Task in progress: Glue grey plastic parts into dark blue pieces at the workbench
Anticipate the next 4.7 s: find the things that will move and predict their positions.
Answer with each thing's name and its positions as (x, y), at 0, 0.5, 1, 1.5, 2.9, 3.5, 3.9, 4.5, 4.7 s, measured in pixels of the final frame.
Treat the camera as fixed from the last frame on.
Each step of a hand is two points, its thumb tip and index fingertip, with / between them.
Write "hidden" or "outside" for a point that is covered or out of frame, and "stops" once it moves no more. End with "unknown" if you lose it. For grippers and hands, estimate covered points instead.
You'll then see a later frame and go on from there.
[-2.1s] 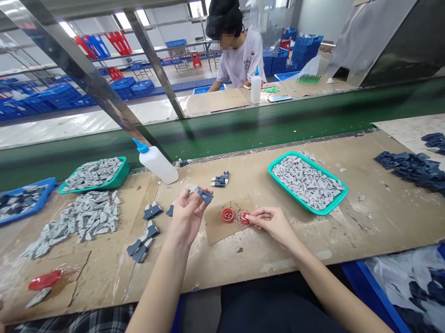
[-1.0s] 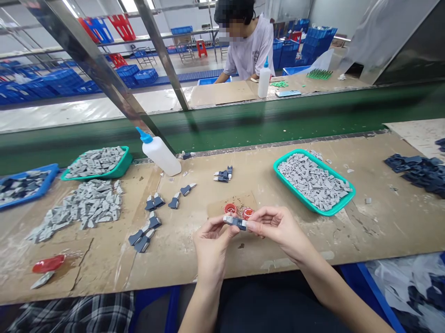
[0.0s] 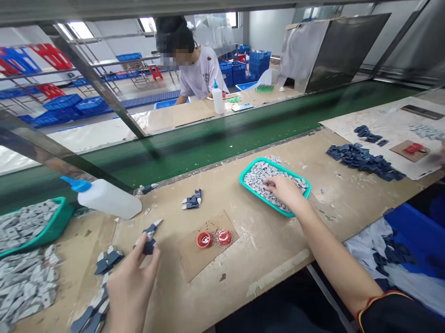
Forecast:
dark blue piece with grey tip: (190, 206) (190, 206) (180, 214) (170, 258) (215, 257) (219, 245) (140, 248) hidden hidden
small grey plastic part: hidden hidden (268, 187) (230, 238) (223, 254) (227, 248) hidden hidden hidden
right hand: (269, 187)/(265, 185) (269, 186)/(269, 188) (270, 190)/(267, 187) (230, 236)/(234, 236) (222, 253)/(228, 253) (230, 239)/(232, 247) (266, 184)/(267, 181) (266, 182)/(266, 182) (256, 202)/(258, 204)

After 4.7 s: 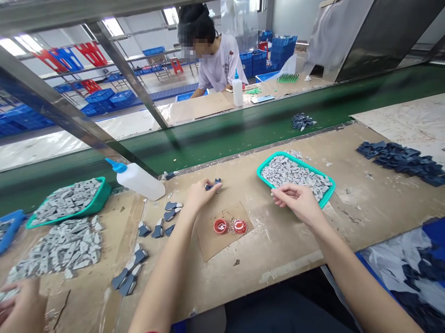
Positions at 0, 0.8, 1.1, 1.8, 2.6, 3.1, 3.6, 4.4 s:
dark blue piece with grey tip: (210, 186) (185, 227) (212, 234) (241, 235) (182, 217) hidden hidden hidden
small grey plastic part: (273, 192) (239, 227) (244, 224) (249, 234) hidden hidden hidden hidden
small grey plastic part: hidden hidden hidden hidden hidden hidden (249, 223) (240, 227)
left hand: (221, 184)/(214, 188) (185, 227)/(186, 220) (214, 239)/(209, 230) (242, 241)/(243, 228) (189, 221)/(175, 202) (163, 220)/(158, 195) (166, 208)/(171, 191) (163, 213)/(166, 192)
right hand: (274, 192)/(275, 196) (238, 228)/(244, 231) (245, 223)/(250, 227) (245, 234)/(249, 230) (281, 180)/(279, 179) (284, 175)/(283, 178) (250, 224)/(250, 223) (240, 228)/(245, 230)

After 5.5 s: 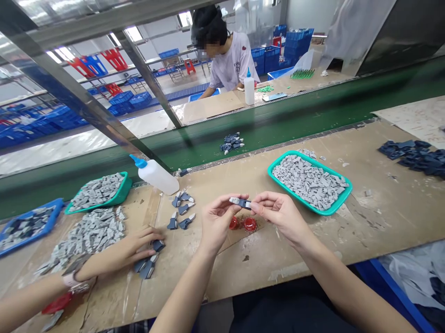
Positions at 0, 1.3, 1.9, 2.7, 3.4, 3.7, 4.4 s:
bunch of dark blue pieces: (232, 142) (232, 142) (201, 139) (211, 162) (229, 184) stops
dark blue piece with grey tip: hidden hidden hidden hidden (204, 162) (200, 163) (201, 175)
left hand: (241, 204)/(241, 197) (162, 204)/(155, 188) (208, 150)/(203, 142) (206, 147)/(213, 148) (207, 156)/(209, 156) (201, 158)/(200, 155) (198, 172)/(204, 173)
right hand: (251, 207)/(253, 206) (287, 206)/(286, 203) (255, 158)/(245, 148) (224, 168)/(218, 163) (297, 160)/(290, 160) (283, 159)/(285, 159) (290, 168)/(290, 173)

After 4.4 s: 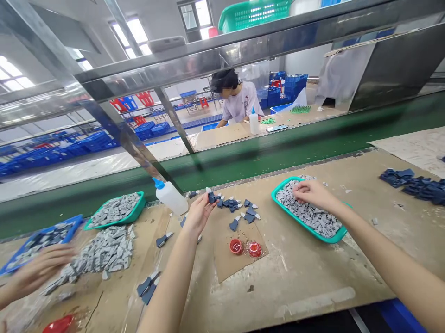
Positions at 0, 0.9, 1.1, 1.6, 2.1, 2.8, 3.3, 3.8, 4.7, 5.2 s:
dark blue piece with grey tip: (211, 196) (196, 261) (197, 263) (206, 255) (244, 253) (250, 247) (193, 253) hidden hidden hidden
dark blue piece with grey tip: (234, 224) (234, 224) (234, 224) (234, 224) (234, 224) (234, 224) (234, 224) (234, 224) (222, 245) (231, 255)
left hand: (209, 193)/(214, 194) (197, 259)/(196, 250) (199, 260)/(199, 255) (207, 258)/(202, 250) (245, 257)/(238, 247) (260, 259)/(251, 239) (202, 260)/(192, 246) (233, 222)/(231, 217) (225, 248)/(221, 241) (234, 258)/(227, 252)
right hand: (293, 192)/(294, 197) (257, 245)/(261, 246) (255, 247)/(260, 248) (256, 246)/(261, 249) (256, 249)/(260, 252) (255, 249)/(257, 249) (296, 196)/(296, 196) (300, 192)/(300, 195) (256, 248)/(259, 251) (259, 245)/(262, 249)

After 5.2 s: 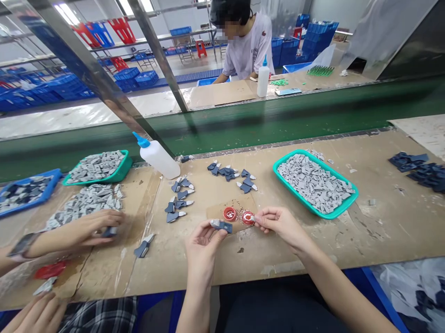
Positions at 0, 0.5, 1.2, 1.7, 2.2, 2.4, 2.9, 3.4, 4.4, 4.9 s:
dark blue piece with grey tip: (223, 226) (244, 221) (249, 217) (180, 218) (165, 224) stops
dark blue piece with grey tip: (244, 188) (244, 188) (244, 188) (244, 188) (244, 188) (244, 188) (246, 179) (226, 184) (218, 220) (242, 223)
small grey plastic part: hidden hidden hidden hidden hidden hidden (297, 186) (259, 212) (249, 217) (253, 224)
left hand: (226, 229)/(219, 222) (249, 228)/(239, 217) (260, 232)/(252, 212) (187, 221)/(174, 214) (174, 214)/(164, 203) (214, 189)/(211, 187) (256, 186)/(243, 177) (231, 189)/(230, 178) (221, 225)/(216, 215) (246, 230)/(239, 218)
right hand: (254, 218)/(255, 221) (254, 222)/(255, 225) (256, 222)/(262, 226) (308, 176)/(308, 175) (289, 172)/(290, 173) (290, 171)/(291, 175) (295, 190)/(297, 186) (261, 214)/(261, 216) (250, 220)/(253, 221) (257, 223)/(258, 226)

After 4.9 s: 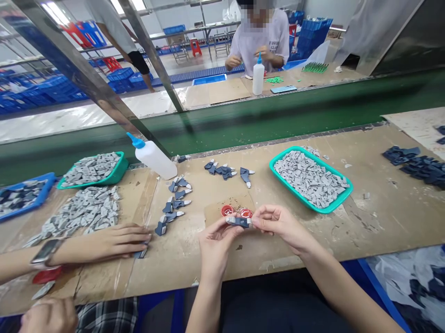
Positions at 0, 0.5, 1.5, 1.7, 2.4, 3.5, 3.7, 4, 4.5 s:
dark blue piece with grey tip: (209, 166) (209, 166) (209, 166) (209, 166) (200, 174) (235, 220) (231, 215) stops
small grey plastic part: hidden hidden hidden hidden (244, 215) (251, 217) (257, 210) stops
left hand: (242, 227)/(236, 216) (253, 231)/(248, 216) (171, 198)/(173, 180) (202, 172)/(205, 161) (204, 177)/(202, 166) (246, 227)/(234, 218) (232, 217)/(228, 203) stops
right hand: (253, 220)/(255, 223) (254, 229)/(254, 223) (294, 167)/(291, 166) (292, 173)/(288, 174) (244, 215)/(250, 217) (253, 215)/(256, 220) (259, 209)/(262, 214) stops

